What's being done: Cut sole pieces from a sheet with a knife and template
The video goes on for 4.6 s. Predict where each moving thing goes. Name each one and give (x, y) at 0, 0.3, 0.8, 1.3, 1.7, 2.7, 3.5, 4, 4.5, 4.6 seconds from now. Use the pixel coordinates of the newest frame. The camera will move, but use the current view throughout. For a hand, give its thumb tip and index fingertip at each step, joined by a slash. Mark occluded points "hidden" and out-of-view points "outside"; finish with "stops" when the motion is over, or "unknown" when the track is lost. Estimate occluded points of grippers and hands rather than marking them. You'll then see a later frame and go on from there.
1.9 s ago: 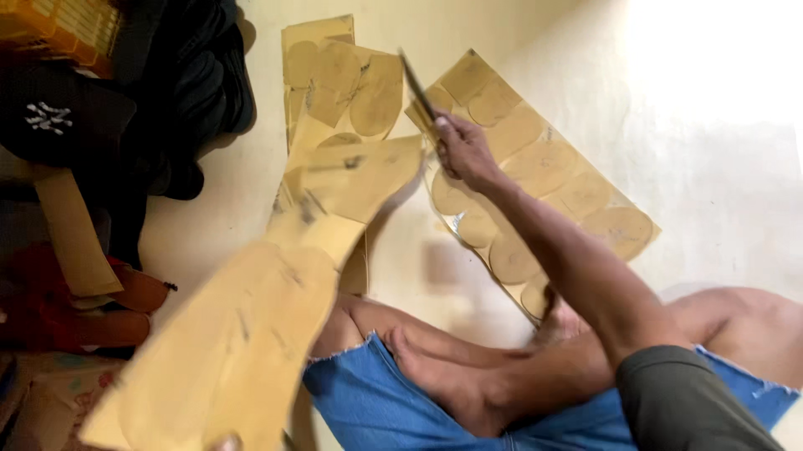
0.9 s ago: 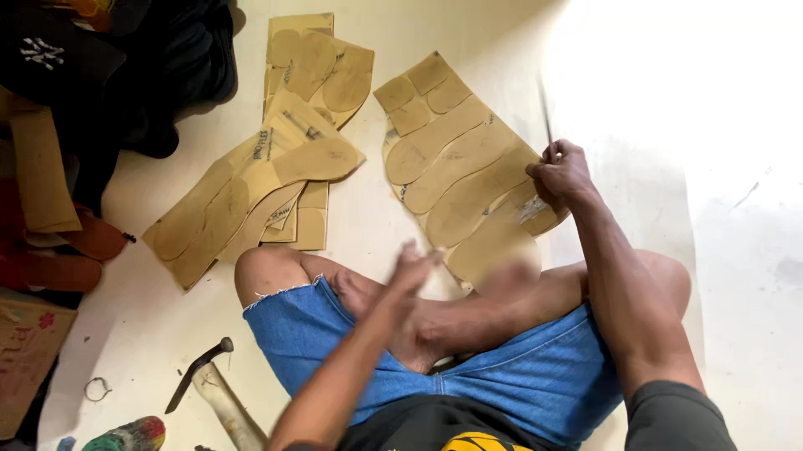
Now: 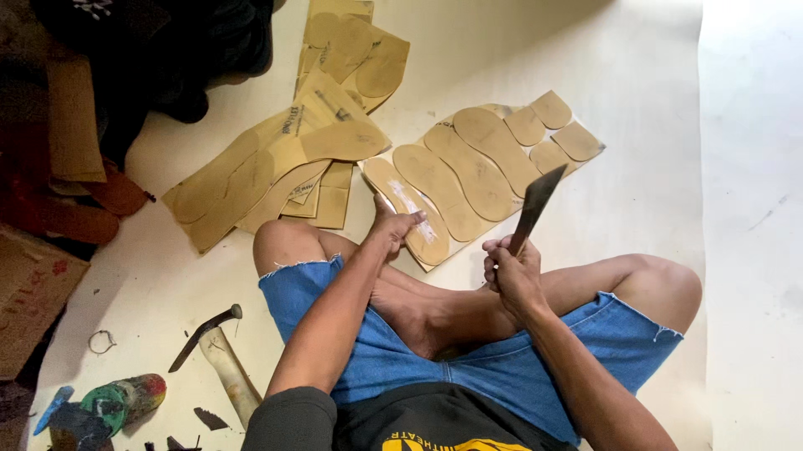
broad-bladed knife: (529, 215) (533, 210) (465, 246) (422, 258) (419, 256) (419, 237) (421, 220) (422, 213) (422, 179) (420, 169)
tan sheet with sole and heel shapes: (477, 173) (482, 191) (481, 194) (484, 180) (483, 175) (485, 166) (493, 160) (492, 159) (494, 148) (495, 148)
left hand: (420, 212)/(374, 195) (402, 211)/(374, 171) (398, 227)/(387, 195) (400, 211)/(387, 193) (400, 209)/(388, 192) (401, 209)/(390, 190) (404, 203)/(393, 184) (402, 203)/(391, 185) (398, 193)/(390, 177) (397, 192)/(389, 176)
right hand: (490, 248)/(501, 243) (495, 250)/(497, 246) (462, 279)/(462, 260) (428, 282)/(420, 269) (424, 284)/(409, 281) (422, 261)/(419, 250) (423, 241)/(420, 232) (422, 234)/(421, 226) (431, 201)/(423, 196) (429, 189)/(418, 185)

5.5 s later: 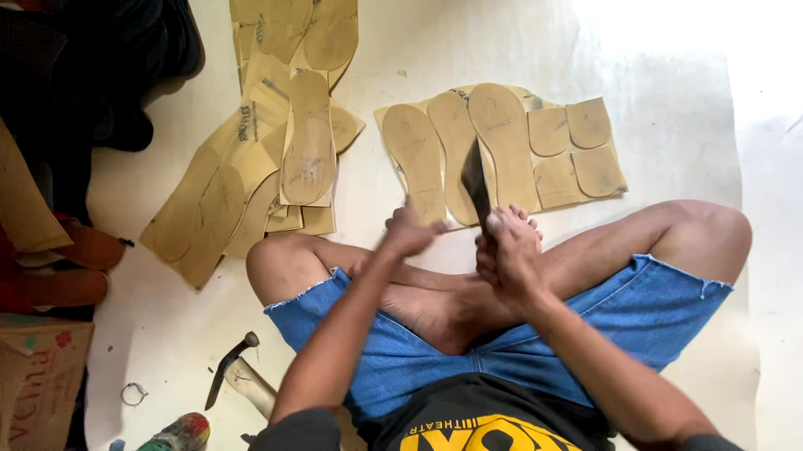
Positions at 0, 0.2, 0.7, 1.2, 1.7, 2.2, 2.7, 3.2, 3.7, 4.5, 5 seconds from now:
broad-bladed knife: (479, 190) (477, 230) (463, 261) (455, 240) (448, 204) (445, 152) (434, 61) (538, 148) (477, 262) (460, 228) (458, 192)
tan sheet with sole and heel shapes: (502, 150) (505, 154) (493, 149) (492, 142) (492, 144) (500, 141) (520, 150) (515, 150) (477, 164) (475, 160) (475, 158)
tan cut sole piece: hidden hidden hidden hidden hidden hidden (372, 137) (341, 125) stops
left hand: (445, 221)/(403, 190) (441, 211)/(406, 192) (432, 201)/(422, 193) (434, 199)/(426, 191) (428, 200)/(423, 192) (428, 189)/(425, 179) (392, 184)/(385, 167) (490, 230)/(452, 180) (427, 202)/(417, 194) stops
right hand: (488, 215)/(481, 217) (485, 255)/(479, 244) (476, 287)/(467, 268) (466, 269)/(456, 253) (456, 228)/(449, 216) (456, 173)/(444, 170) (450, 93)/(442, 111) (544, 180)/(535, 182) (488, 288)/(479, 271) (467, 255)/(458, 244) (476, 215)/(466, 218)

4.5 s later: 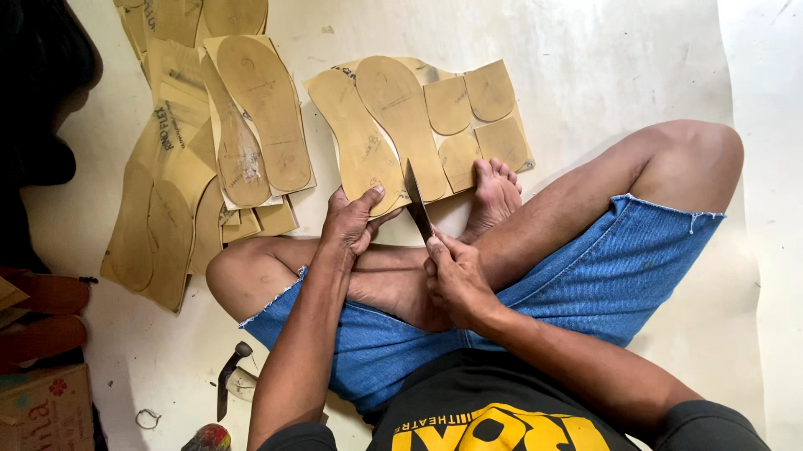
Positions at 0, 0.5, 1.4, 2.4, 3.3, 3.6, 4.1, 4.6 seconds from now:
broad-bladed knife: (419, 210) (411, 169) (404, 57) (460, 229) (443, 199) (436, 186) (421, 144) (398, 55)
tan sheet with sole and heel shapes: (420, 132) (420, 129) (435, 143) (420, 133) (418, 128) (417, 128) (419, 124) (455, 138)
left hand: (383, 187)/(373, 176) (380, 186)/(375, 175) (291, 174)/(235, 166) (402, 176)/(385, 170) (414, 173)/(399, 165) (411, 173)/(398, 161) (410, 168)/(400, 154) (385, 160)/(375, 145)
right hand: (431, 240)/(422, 227) (436, 190)/(426, 196) (422, 97)/(407, 78) (476, 262)/(463, 239) (460, 232)/(449, 218) (450, 210)/(440, 199) (438, 168)/(425, 163) (420, 91)/(413, 103)

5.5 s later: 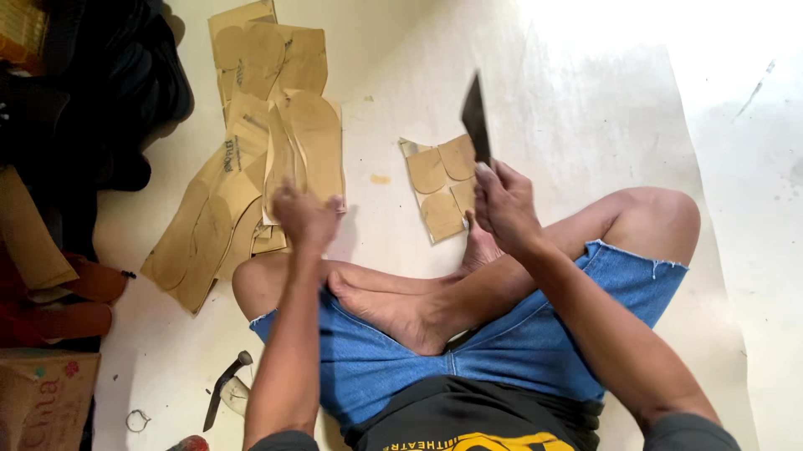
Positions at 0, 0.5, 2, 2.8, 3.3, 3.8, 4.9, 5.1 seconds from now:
broad-bladed knife: (478, 125) (501, 142) (414, 242) (398, 244) (394, 249) (386, 231) (422, 135) (458, 168)
tan sheet with sole and heel shapes: (445, 185) (447, 185) (325, 191) (366, 192) (356, 182) (355, 181) (380, 189) (383, 187)
left hand: (347, 201)/(298, 181) (453, 221)/(424, 205) (324, 200)/(305, 188) (358, 211)/(344, 205) (358, 207)/(341, 201) (357, 207)/(340, 199) (384, 206)/(356, 205) (396, 203)/(368, 202)
right hand: (480, 165)/(472, 164) (492, 181)/(489, 179) (416, 294)/(405, 297) (411, 263)/(402, 252) (409, 271)/(401, 261) (398, 254)/(390, 244) (439, 169)/(426, 157) (471, 210)/(462, 193)

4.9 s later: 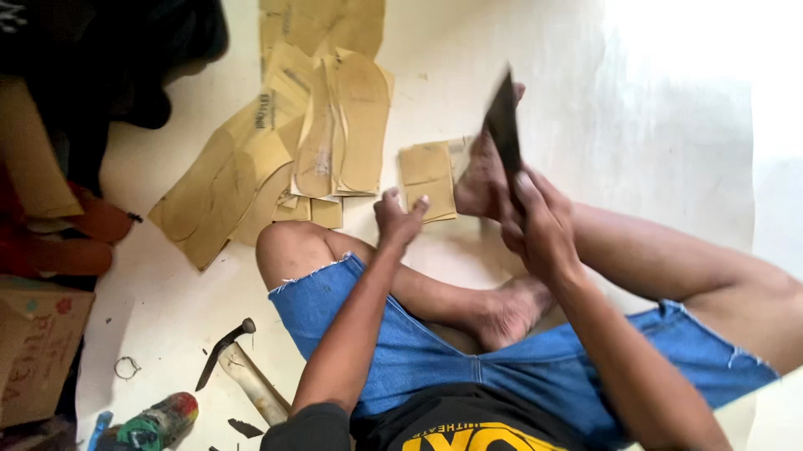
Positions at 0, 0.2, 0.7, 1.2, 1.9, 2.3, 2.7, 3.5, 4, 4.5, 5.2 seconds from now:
broad-bladed knife: (507, 135) (533, 178) (515, 193) (516, 187) (506, 186) (504, 182) (509, 178) (496, 182) (486, 197) (590, 177) (642, 162)
long tan printed sheet with sole shapes: (232, 163) (232, 163) (232, 163) (232, 163) (232, 163) (232, 163) (232, 163) (255, 156) (216, 142) (300, 85) (413, 151)
tan sheet with sole and heel shapes: (430, 179) (432, 177) (430, 176) (424, 89) stops
tan cut sole piece: (361, 123) (361, 123) (361, 123) (358, 118) (364, 124) (348, 127) (421, 78) (408, 89) stops
left hand: (425, 196)/(393, 188) (436, 193)/(405, 186) (433, 184)/(401, 169) (389, 159)/(340, 128) (381, 150)/(359, 156) (351, 150)/(323, 149) (415, 107)/(398, 106) (195, 228)/(207, 240) (149, 187)/(134, 185) outside (430, 202)/(422, 204)
right hand: (517, 177)/(504, 160) (538, 226)/(529, 205) (523, 237)/(518, 210) (521, 230)/(508, 206) (513, 229)/(503, 210) (512, 226)/(503, 203) (515, 224)/(504, 202) (502, 229)/(493, 228) (491, 242)/(483, 216) (557, 218)/(557, 236) (595, 207)/(588, 202)

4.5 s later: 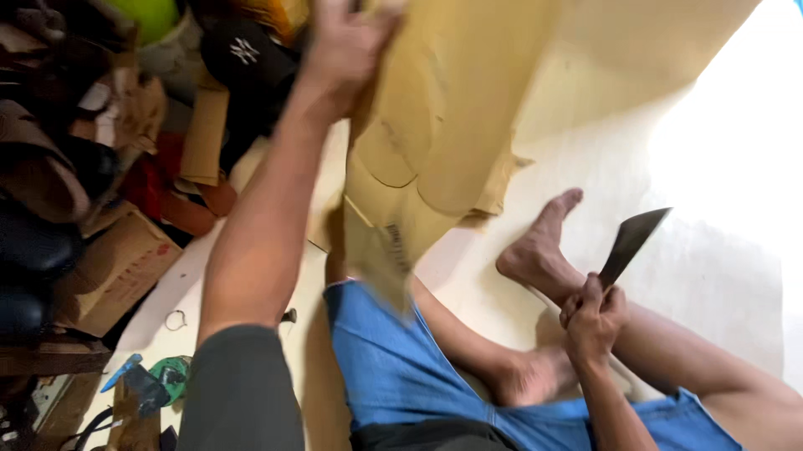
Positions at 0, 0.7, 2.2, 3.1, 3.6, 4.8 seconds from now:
broad-bladed knife: (627, 248) (671, 250) (544, 264) (475, 295) (472, 283) (470, 216)
long tan printed sheet with sole shapes: (433, 132) (481, 213) (462, 231) (468, 220) stops
left hand: (404, 12)/(398, 11) (484, 256)/(475, 259) (453, 242)/(438, 243) (462, 241)/(445, 244) (463, 234)/(450, 240) (446, 226)/(442, 229)
right hand: (595, 276)/(593, 293) (629, 279)/(623, 275) (536, 309)/(527, 303) (488, 321)/(480, 307) (481, 306)/(475, 293) (467, 235)/(461, 229)

